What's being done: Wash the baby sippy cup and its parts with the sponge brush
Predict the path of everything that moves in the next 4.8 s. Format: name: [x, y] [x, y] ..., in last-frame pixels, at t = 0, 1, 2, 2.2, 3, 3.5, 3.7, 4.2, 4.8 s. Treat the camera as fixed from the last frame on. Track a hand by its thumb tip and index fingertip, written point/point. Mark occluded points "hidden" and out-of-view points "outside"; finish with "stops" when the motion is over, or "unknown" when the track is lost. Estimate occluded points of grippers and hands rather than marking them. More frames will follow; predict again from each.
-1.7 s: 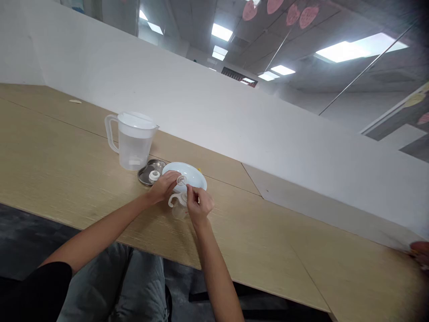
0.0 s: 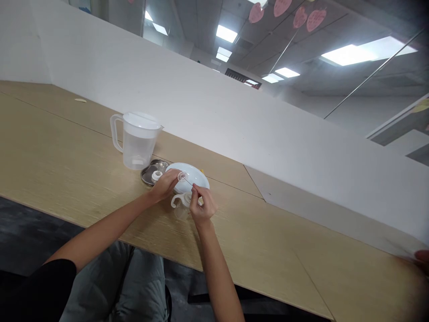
thin wire straw brush: [188, 182] [190, 187] [193, 190] [195, 192] [199, 182] [196, 179] stops
left hand: [180, 177]/[185, 177] [183, 183]/[189, 181] [180, 179]/[185, 180] [181, 180]/[186, 182] [180, 177]/[181, 178] [178, 174]/[180, 174] [178, 177]/[182, 177] [177, 179]/[181, 180] [176, 174]/[177, 174]
right hand: [195, 190]/[191, 187] [188, 184]/[185, 182] [199, 200]/[198, 198] [201, 205]/[200, 201] [230, 185]/[225, 186] [217, 184]/[217, 184] [213, 185]/[211, 185] [211, 184]/[209, 185] [210, 184]/[208, 185]

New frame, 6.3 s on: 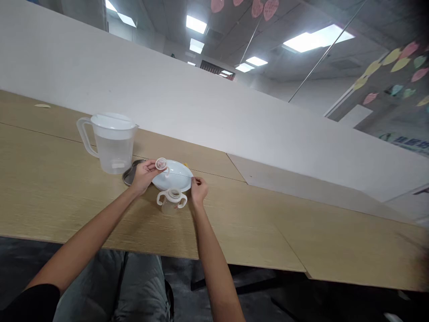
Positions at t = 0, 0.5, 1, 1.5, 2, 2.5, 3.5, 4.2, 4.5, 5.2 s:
clear silicone nipple: [162, 165] [160, 168] [169, 172] [175, 185] [170, 188] [175, 191] stops
white screw collar ring: [140, 177] [140, 177] [140, 177] [140, 177] [140, 177] [140, 177] [140, 177] [140, 174] [140, 174] [150, 163]
left hand: [166, 169]/[162, 164] [169, 172]/[166, 169] [173, 180]/[171, 176] [174, 187]/[174, 186] [171, 181]/[172, 185] [176, 189]/[181, 189] [176, 192]/[180, 187] [142, 171]/[144, 168] [141, 174]/[141, 174] [147, 164]/[147, 160]
right hand: [193, 177]/[192, 179] [194, 178]/[192, 179] [193, 178]/[192, 179] [193, 178]/[192, 179] [194, 178]/[192, 179] [195, 178]/[193, 178] [195, 178]/[193, 178] [196, 178]/[196, 178] [197, 178]/[196, 178] [201, 178]/[201, 176]

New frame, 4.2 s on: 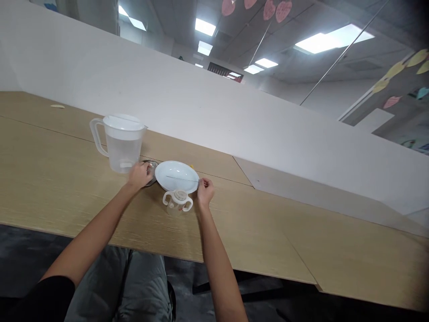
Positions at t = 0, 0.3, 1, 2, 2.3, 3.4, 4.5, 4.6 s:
clear silicone nipple: [179, 195] [179, 195] [179, 195] [178, 185] stops
white screw collar ring: [147, 174] [147, 173] [157, 163] [185, 185] [184, 186] [183, 188] stops
left hand: [148, 171]/[150, 168] [148, 174]/[148, 173] [154, 164]/[155, 160] [174, 188]/[180, 183] [174, 186]/[180, 181] [173, 189]/[178, 181] [175, 184]/[176, 183] [176, 183]/[176, 183]
right hand: [202, 179]/[201, 179] [203, 179]/[202, 179] [207, 180]/[207, 178] [176, 191]/[182, 174] [175, 193]/[184, 175] [172, 195]/[182, 179] [176, 190]/[178, 179] [176, 190]/[179, 179]

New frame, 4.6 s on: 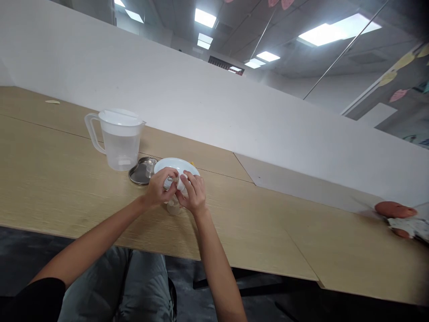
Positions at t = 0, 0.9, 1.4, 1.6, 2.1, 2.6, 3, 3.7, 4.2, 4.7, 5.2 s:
clear silicone nipple: [176, 181] [180, 178] [183, 181] [183, 180] [180, 181] [179, 180] [178, 179] [174, 179] [175, 178] [189, 179] [182, 186]
white screw collar ring: [181, 184] [185, 180] [188, 182] [188, 182] [184, 182] [184, 181] [183, 182] [181, 183] [181, 183] [191, 181] [182, 190]
left hand: [176, 181]/[176, 181] [177, 183]/[180, 173] [179, 185]/[182, 179] [179, 185]/[182, 180] [178, 188]/[180, 177] [174, 181]/[179, 175] [173, 179]/[179, 177] [169, 173]/[175, 178] [173, 179]/[175, 176] [173, 181]/[174, 160] [182, 203]/[182, 187]
right hand: [176, 188]/[179, 177] [178, 185]/[183, 176] [180, 184]/[187, 176] [179, 185]/[188, 175] [179, 186]/[186, 177] [176, 185]/[184, 173] [173, 188]/[184, 172] [172, 190]/[185, 173] [171, 186]/[175, 175] [182, 181]/[192, 175] [182, 185]/[179, 182]

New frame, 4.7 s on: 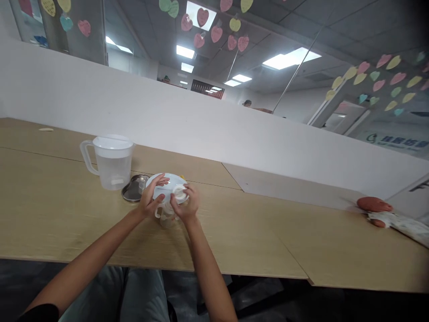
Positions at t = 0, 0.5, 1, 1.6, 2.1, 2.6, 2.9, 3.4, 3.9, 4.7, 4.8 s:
clear silicone nipple: [179, 192] [174, 200] [173, 199] [172, 199] [172, 201] [173, 201] [173, 201] [173, 201] [173, 201] [171, 197] [172, 197]
white screw collar ring: [180, 194] [173, 203] [172, 202] [172, 202] [172, 204] [173, 204] [173, 204] [173, 204] [173, 205] [171, 201] [171, 201]
clear dome cap: [142, 183] [142, 183] [142, 183] [142, 183] [142, 183] [142, 183] [143, 185] [142, 170] [172, 199] stops
left hand: [163, 195]/[164, 176] [174, 217]/[174, 200] [172, 217]/[174, 196] [167, 214]/[171, 201] [167, 212]/[171, 203] [165, 198]/[169, 183] [143, 184]/[148, 177] [146, 174]/[143, 167] [172, 202]/[177, 193] [170, 204]/[172, 187] [170, 205]/[172, 187]
right hand: [173, 195]/[181, 188] [172, 198]/[170, 197] [166, 203]/[176, 200] [171, 207]/[176, 193] [169, 205]/[178, 192] [177, 207]/[187, 199] [187, 209]/[190, 203] [188, 208]/[191, 203] [173, 213]/[184, 198] [175, 206]/[178, 197] [176, 206]/[177, 197]

